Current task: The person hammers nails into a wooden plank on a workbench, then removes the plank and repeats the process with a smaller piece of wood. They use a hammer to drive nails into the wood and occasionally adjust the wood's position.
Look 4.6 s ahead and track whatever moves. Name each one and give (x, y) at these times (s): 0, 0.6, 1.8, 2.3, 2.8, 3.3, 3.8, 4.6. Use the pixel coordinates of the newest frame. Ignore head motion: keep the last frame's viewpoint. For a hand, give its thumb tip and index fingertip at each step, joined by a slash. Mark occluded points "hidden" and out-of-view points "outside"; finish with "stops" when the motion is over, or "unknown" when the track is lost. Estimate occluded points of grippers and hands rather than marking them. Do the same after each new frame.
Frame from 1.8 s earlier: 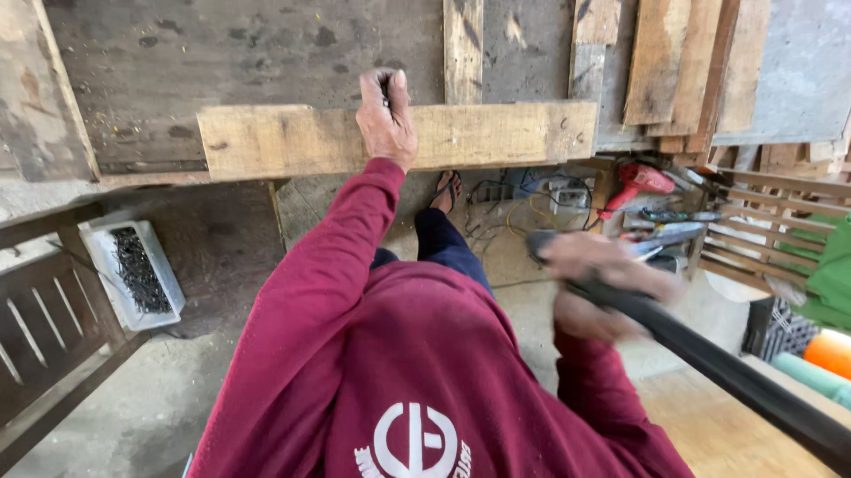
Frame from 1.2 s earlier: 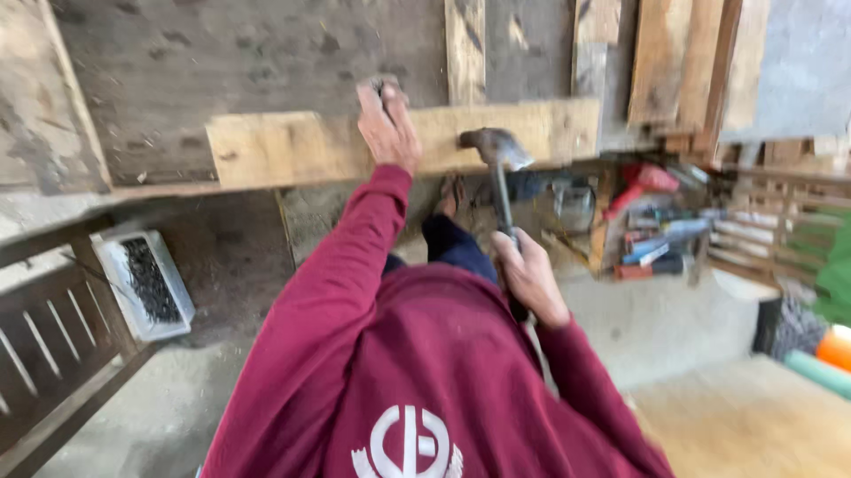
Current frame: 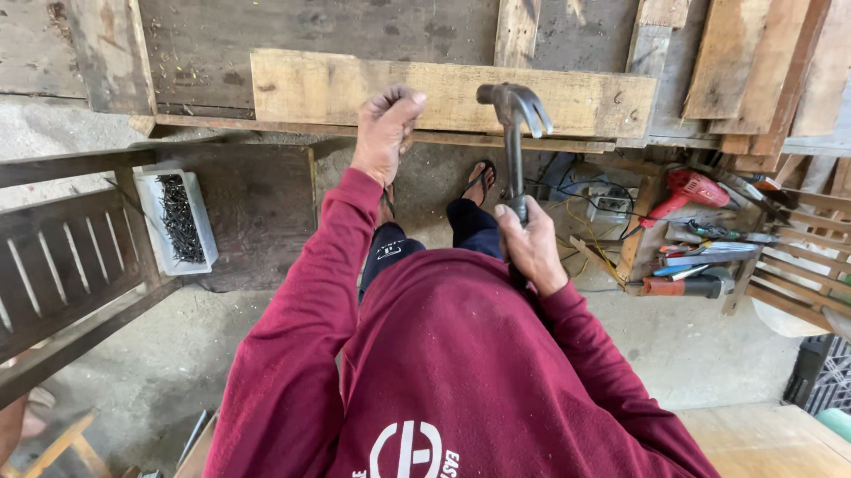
claw hammer with black grip: (513, 159) (489, 150) (505, 95) (468, 62) (461, 62) (455, 90) (489, 149) (532, 69)
pale wooden plank with blocks: (452, 97) (452, 97) (398, 83) (372, 83) (372, 83) (372, 83) (372, 83) (385, 83)
bunch of nails: (408, 52) (410, 91) (364, 41) hidden hidden hidden (356, 58) (348, 42)
left hand: (422, 91)/(417, 100) (447, 101)/(444, 86) (370, 20)/(377, 33) (397, 123)/(409, 90) (391, 112)/(412, 89) (400, 123)/(415, 91) (369, 39)/(368, 29) (351, 28)/(347, 23)
right hand: (500, 202)/(507, 215) (487, 206)/(502, 209) (493, 160)/(494, 169) (482, 69)/(494, 100) (479, 80)/(487, 112) (467, 98)/(473, 133) (484, 203)/(499, 207) (514, 171)/(499, 181)

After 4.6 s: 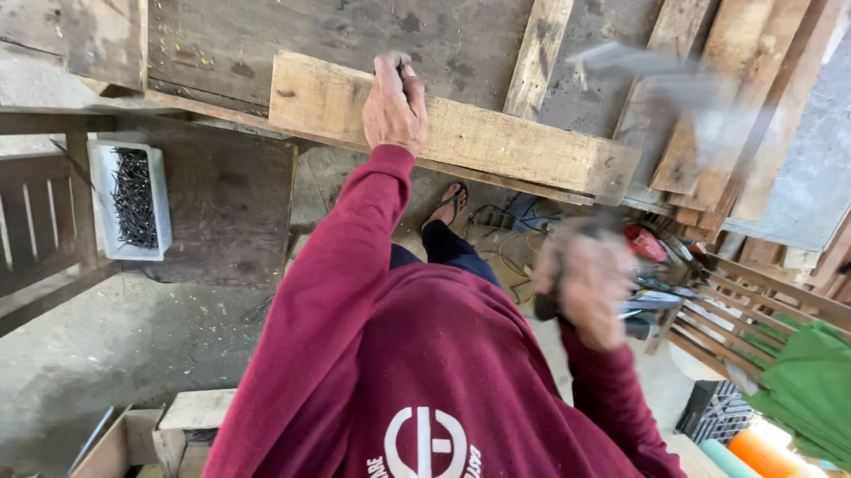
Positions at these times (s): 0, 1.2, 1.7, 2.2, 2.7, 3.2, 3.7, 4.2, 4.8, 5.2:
claw hammer with black grip: (622, 166) (480, 190) (520, 76) (492, 88) stops
pale wooden plank with blocks: (452, 133) (460, 137) (460, 137) (467, 134) (448, 142) (430, 140) (417, 133) (403, 128) (420, 139) (423, 137)
bunch of nails: (400, 77) (394, 71) hidden hidden hidden hidden hidden hidden (227, 152) (231, 154)
left hand: (407, 65)/(403, 60) (408, 50)/(419, 40) (253, 141)/(264, 139) (256, 129)/(259, 115) (243, 144)/(229, 116) (246, 150)/(233, 118) (241, 164)/(242, 54) (246, 152)/(248, 54) (249, 135)/(246, 121) (250, 135)/(244, 119)
right hand: (570, 238)/(547, 242) (470, 222)/(476, 221) (515, 98)/(534, 78) (466, 180)/(472, 110) (344, 184)/(348, 143) (360, 170)/(341, 159) (340, 170)/(334, 149) (329, 167)/(350, 147) (331, 171)/(349, 150) (334, 174)/(347, 145)

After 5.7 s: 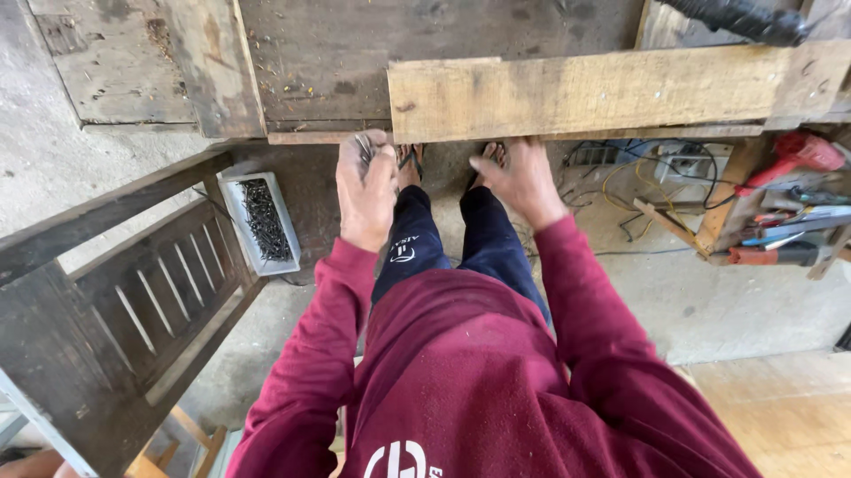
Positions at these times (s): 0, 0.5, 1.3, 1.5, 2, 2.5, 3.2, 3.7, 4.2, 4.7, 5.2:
claw hammer with black grip: (731, 16) outside (585, 140) (538, 171) (540, 165) (572, 159) (559, 152) (774, 93) (590, 104) (715, 39) (596, 106)
pale wooden plank with blocks: (618, 90) (618, 90) (618, 90) (618, 90) (618, 90) (618, 90) (595, 88) (585, 90) (584, 93) (602, 70) (592, 77)
bunch of nails: (364, 153) (462, 152) (437, 139) (430, 118) hidden hidden (387, 33) (379, 30) stops
left hand: (389, 151)/(384, 138) (450, 115)/(459, 104) (426, 97)/(437, 102) (419, 76)/(435, 86) (485, 68)/(479, 61) (482, 76)/(484, 59) (387, 10)/(393, 0) (380, 17)/(391, 13) (386, 25)/(396, 18) (373, 19)/(381, 10) (381, 23)/(387, 9)
right hand: (489, 167)/(509, 154) (682, 6)/outside (567, 209)/(564, 203) (524, 221)/(524, 223) (534, 217)/(530, 214) (552, 222)/(554, 221) (564, 202)/(556, 210) (687, 193)/(626, 205) (601, 180)/(604, 182) (655, 168)/(638, 168) (584, 211)/(581, 207)

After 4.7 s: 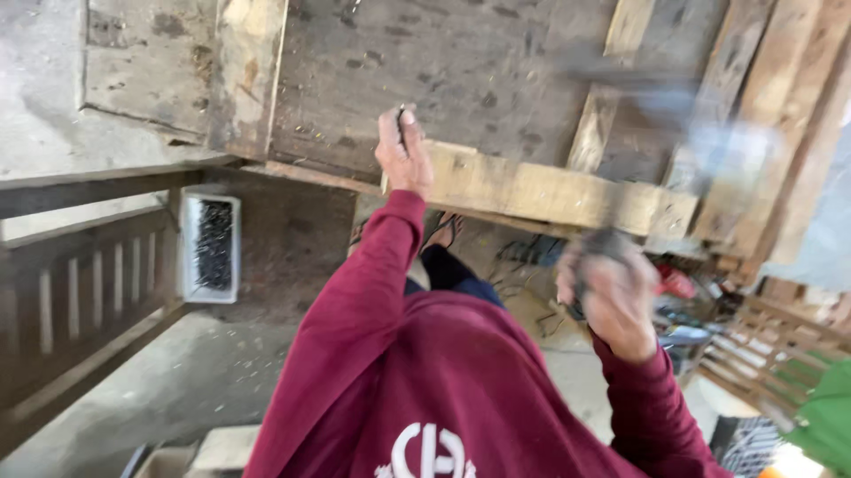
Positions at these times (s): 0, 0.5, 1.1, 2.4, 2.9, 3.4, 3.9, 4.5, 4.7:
claw hammer with black grip: (625, 186) (555, 208) (493, 238) (473, 247) (489, 256) (482, 247) (535, 113) (498, 202) (469, 237)
bunch of nails: (402, 126) (401, 129) (378, 170) hidden (346, 193) hidden hidden (335, 182) (355, 153)
left hand: (403, 121)/(408, 116) (408, 125)/(412, 117) (401, 164)/(403, 161) (412, 188)/(408, 180) (377, 187)/(368, 172) (390, 208)/(392, 184) (390, 208)/(392, 181) (360, 169)/(352, 153) (364, 143)/(363, 146)
right hand: (590, 253)/(578, 253) (540, 279)/(535, 278) (482, 283)/(482, 285) (472, 294)/(471, 301) (484, 300)/(475, 304) (484, 280)/(478, 293) (534, 130)/(518, 172) (489, 256)/(499, 256) (469, 288)/(480, 287)

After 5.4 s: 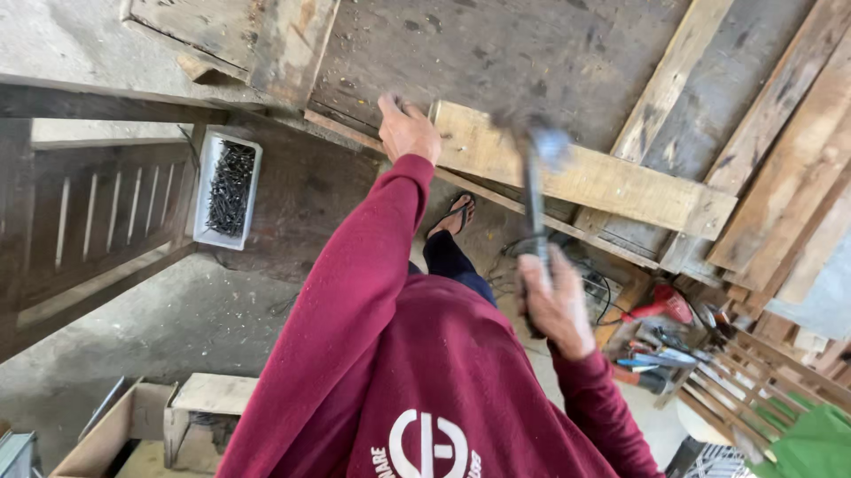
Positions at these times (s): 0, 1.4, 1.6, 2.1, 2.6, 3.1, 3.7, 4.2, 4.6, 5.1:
claw hammer with black grip: (533, 206) (498, 213) (481, 231) (648, 179) (701, 192) stops
pale wooden plank with blocks: (585, 177) (587, 163) (580, 173) (536, 167) (518, 193) (541, 74) outside outside stops
left hand: (405, 98)/(395, 90) (407, 103)/(405, 99) (405, 108)/(402, 105) (639, 149)/(615, 136) (608, 184)/(561, 152) (666, 7)/outside outside outside outside outside
right hand: (528, 243)/(523, 250) (497, 256)/(499, 264) (479, 271)/(480, 280) (692, 240)/(710, 235) (727, 214)/(741, 203) (750, 105)/(763, 94) outside outside outside outside

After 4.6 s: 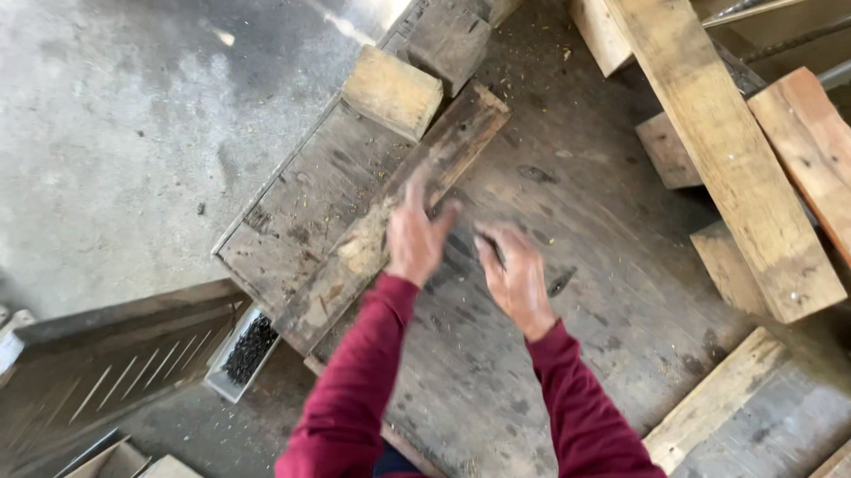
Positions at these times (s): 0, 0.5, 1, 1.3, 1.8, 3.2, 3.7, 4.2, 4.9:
light wooden block: (392, 93) (375, 92) (380, 113) (482, 322) outside outside stops
dark wooden block: (448, 46) (427, 38) (507, 170) (549, 384) outside outside outside outside outside
left hand: (450, 212)/(421, 172) (374, 114)/(388, 55) (385, 151)/(390, 91) (457, 336)/(494, 296) outside outside outside outside outside
right hand: (480, 245)/(481, 227) (437, 94)/(451, 32) (500, 226)/(550, 178) (529, 431)/(589, 393) outside outside outside outside outside

